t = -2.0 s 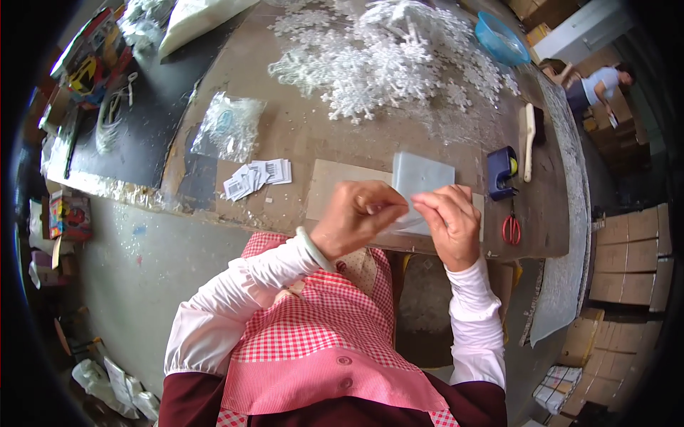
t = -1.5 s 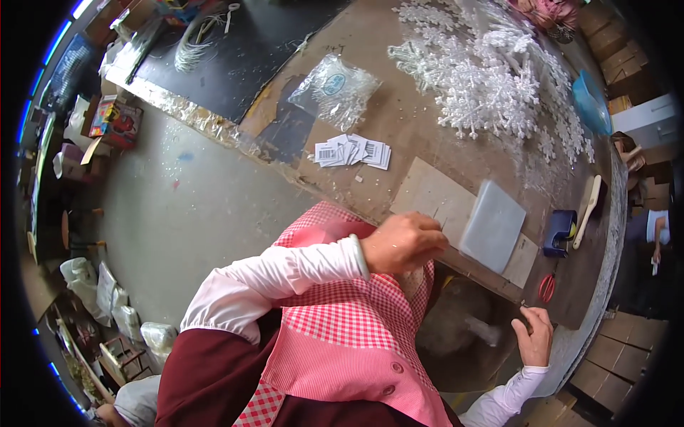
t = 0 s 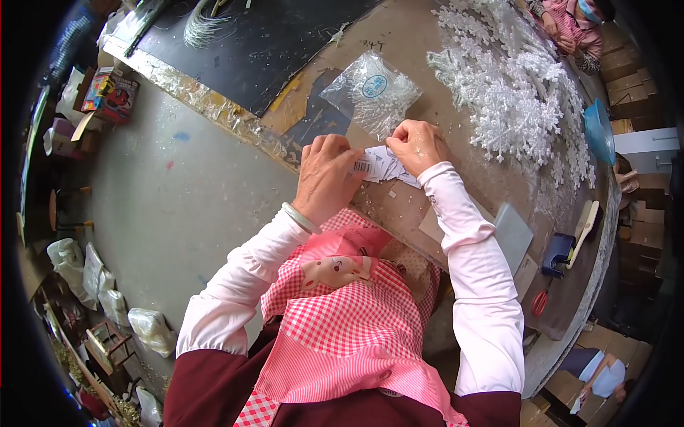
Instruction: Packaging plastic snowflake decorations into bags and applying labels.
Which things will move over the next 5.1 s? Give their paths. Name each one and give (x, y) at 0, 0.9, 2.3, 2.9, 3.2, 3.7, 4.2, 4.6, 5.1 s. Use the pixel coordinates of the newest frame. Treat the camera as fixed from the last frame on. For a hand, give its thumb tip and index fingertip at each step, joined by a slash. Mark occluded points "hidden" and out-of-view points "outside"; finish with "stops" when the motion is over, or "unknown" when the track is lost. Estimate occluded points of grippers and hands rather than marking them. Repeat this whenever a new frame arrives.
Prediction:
white barcode label: (363, 167) (406, 176) (475, 226) (489, 237) (489, 242) (489, 245) (494, 244) (496, 250) (494, 256)
white plastic snowflake: hidden hidden (510, 136) (509, 132) (531, 131) (536, 122) (509, 212) (525, 216) (525, 216)
left hand: (367, 176)/(367, 152) (403, 176)/(403, 168) (481, 219)/(478, 214) (485, 138)/(478, 130) (497, 128)/(487, 128) (500, 93)/(496, 90) (453, 169)/(453, 165) (471, 170)/(481, 178) (460, 213)/(464, 211)
right hand: (396, 138)/(406, 139) (431, 186)/(435, 187) (481, 233)/(484, 231) (498, 244)/(501, 243) (499, 249)/(501, 248) (499, 251)/(501, 251) (504, 251)/(505, 251) (505, 257)/(508, 256) (503, 263)/(505, 262)

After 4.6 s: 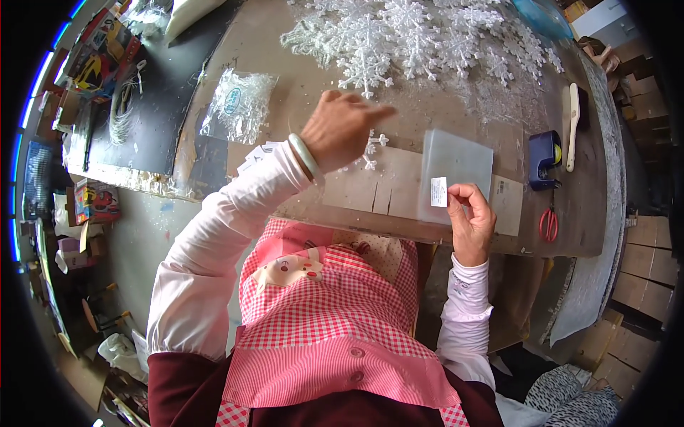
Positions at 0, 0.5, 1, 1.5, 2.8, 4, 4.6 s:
white barcode label: (438, 192) (440, 199) (419, 183) (404, 172) (379, 203) (386, 213) hidden
left hand: (364, 121)/(385, 123) (384, 170)/(387, 165) (395, 163)/(394, 159) (394, 171)/(396, 165) (397, 181)/(400, 181) (397, 203)/(393, 185) (398, 195)/(403, 188)
right hand: (453, 196)/(457, 192) (456, 203)/(458, 201) (433, 186)/(437, 185) (421, 173)/(424, 173) (417, 181)/(419, 176) (405, 204)/(412, 201) (457, 196)/(464, 195)

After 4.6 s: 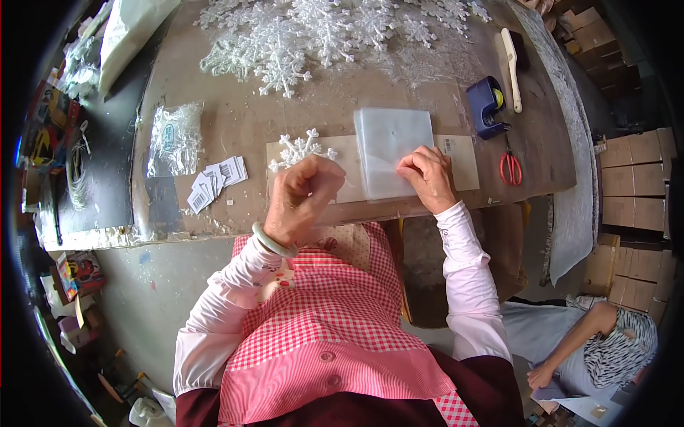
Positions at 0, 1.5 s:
clear plastic bag: (393, 155) (379, 226)
left hand: (342, 183)/(344, 175) (379, 192)/(380, 186)
right hand: (406, 169)/(413, 167) (422, 182)/(414, 181)

